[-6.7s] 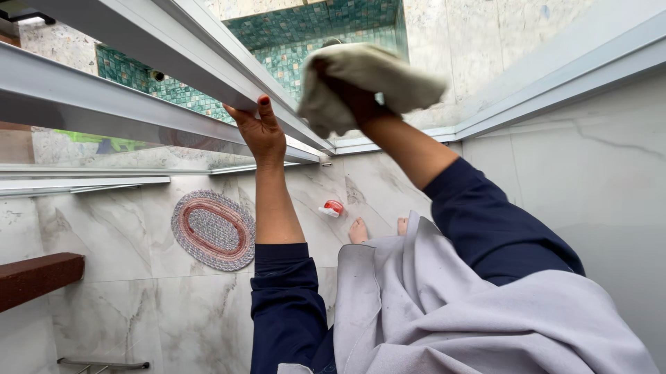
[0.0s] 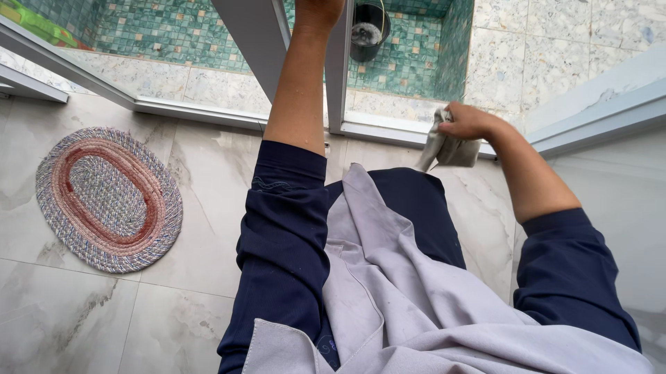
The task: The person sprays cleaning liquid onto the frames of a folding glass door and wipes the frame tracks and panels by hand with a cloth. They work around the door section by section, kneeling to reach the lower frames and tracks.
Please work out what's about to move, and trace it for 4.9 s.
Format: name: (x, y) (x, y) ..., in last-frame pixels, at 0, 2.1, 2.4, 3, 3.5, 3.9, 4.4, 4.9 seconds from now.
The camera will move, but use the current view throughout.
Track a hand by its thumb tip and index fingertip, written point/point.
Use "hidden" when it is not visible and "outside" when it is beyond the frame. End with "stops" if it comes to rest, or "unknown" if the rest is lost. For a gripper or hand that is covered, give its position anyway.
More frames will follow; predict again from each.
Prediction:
grey-green cleaning cloth: (450, 143) (572, 87) (536, 92) (454, 105) (396, 113) (390, 43) (433, 24) (577, 116)
right hand: (434, 122)/(443, 114) (633, 83)/outside unknown

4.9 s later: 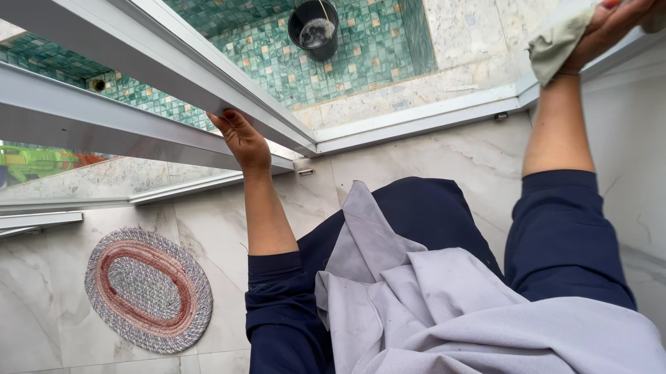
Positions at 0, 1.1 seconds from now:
grey-green cleaning cloth: (560, 42) (516, 82)
left hand: (227, 106)/(205, 88) (210, 116)/(213, 87)
right hand: outside (523, 53)/(576, 28)

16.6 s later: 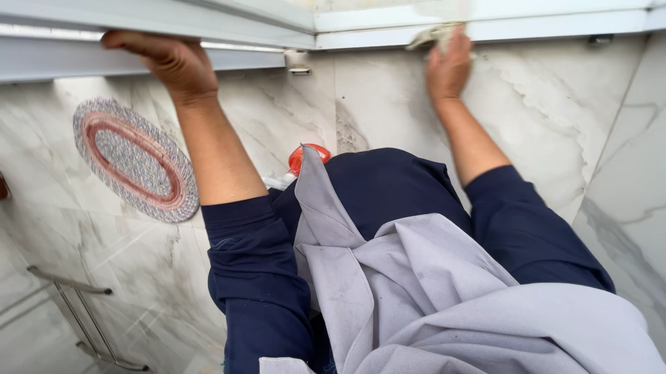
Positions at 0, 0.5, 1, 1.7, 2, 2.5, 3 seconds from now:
grey-green cleaning cloth: (437, 37) (341, 58) (340, 56) (356, 88) (368, 68) (340, 71) (348, 66)
right hand: (435, 28)/outside (338, 54)/(317, 24) (343, 46)/(324, 22) (363, 59)/(357, 58) (369, 42)/(359, 25) (332, 46)/(314, 29) (343, 50)/(323, 34)

